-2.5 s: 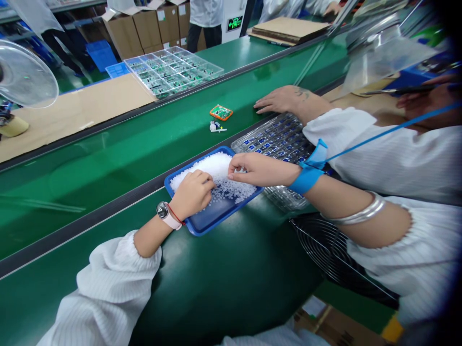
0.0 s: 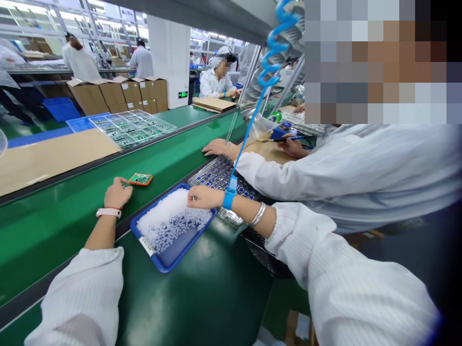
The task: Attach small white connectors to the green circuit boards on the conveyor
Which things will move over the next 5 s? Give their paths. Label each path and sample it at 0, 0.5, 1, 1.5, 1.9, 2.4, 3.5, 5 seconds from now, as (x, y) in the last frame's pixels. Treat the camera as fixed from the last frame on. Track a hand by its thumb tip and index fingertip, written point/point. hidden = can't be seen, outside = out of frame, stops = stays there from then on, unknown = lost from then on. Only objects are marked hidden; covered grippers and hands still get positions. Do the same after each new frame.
green circuit board in orange frame with wired part: (140, 179) (128, 209) (111, 238) (113, 238) (115, 238) (113, 244) (126, 289) (121, 291)
left hand: (130, 187)/(127, 183) (112, 204)/(110, 194) (85, 264)/(98, 247) unknown

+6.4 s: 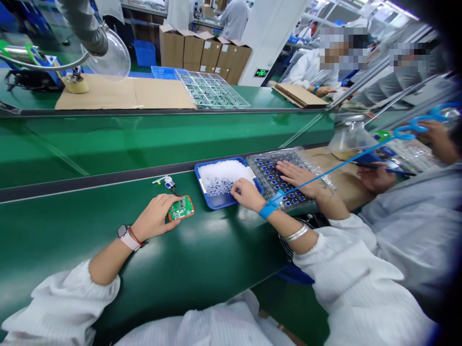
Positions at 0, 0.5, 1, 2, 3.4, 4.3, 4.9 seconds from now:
green circuit board in orange frame with wired part: (180, 208) (180, 208) (178, 211) (179, 209) (174, 212) (183, 175) (143, 150)
left hand: (180, 220)/(182, 201) (180, 221)/(182, 201) (182, 201)/(184, 205) (178, 202)/(179, 199) (178, 202)/(178, 205) (165, 179)/(157, 164) (145, 158)/(135, 144)
right hand: (234, 191)/(232, 195) (235, 192)/(234, 197) (186, 201)/(185, 205) (232, 188)/(232, 193) (186, 201)/(185, 205) (242, 155)/(256, 168) (235, 172)/(237, 177)

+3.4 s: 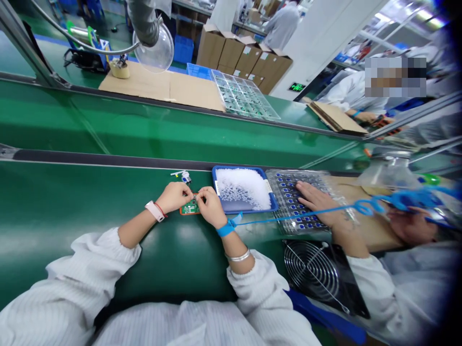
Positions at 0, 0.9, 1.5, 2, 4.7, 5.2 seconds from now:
green circuit board in orange frame with wired part: (190, 206) hidden (198, 139) (97, 116) stops
left hand: (191, 197)/(190, 200) (186, 172)/(179, 157) (167, 149)/(160, 134) (153, 139)/(153, 135) (158, 139)/(157, 133) (159, 139)/(157, 133)
right hand: (198, 198)/(197, 202) (266, 166)/(278, 181) (253, 181)/(254, 186) (267, 185)/(256, 174) unknown

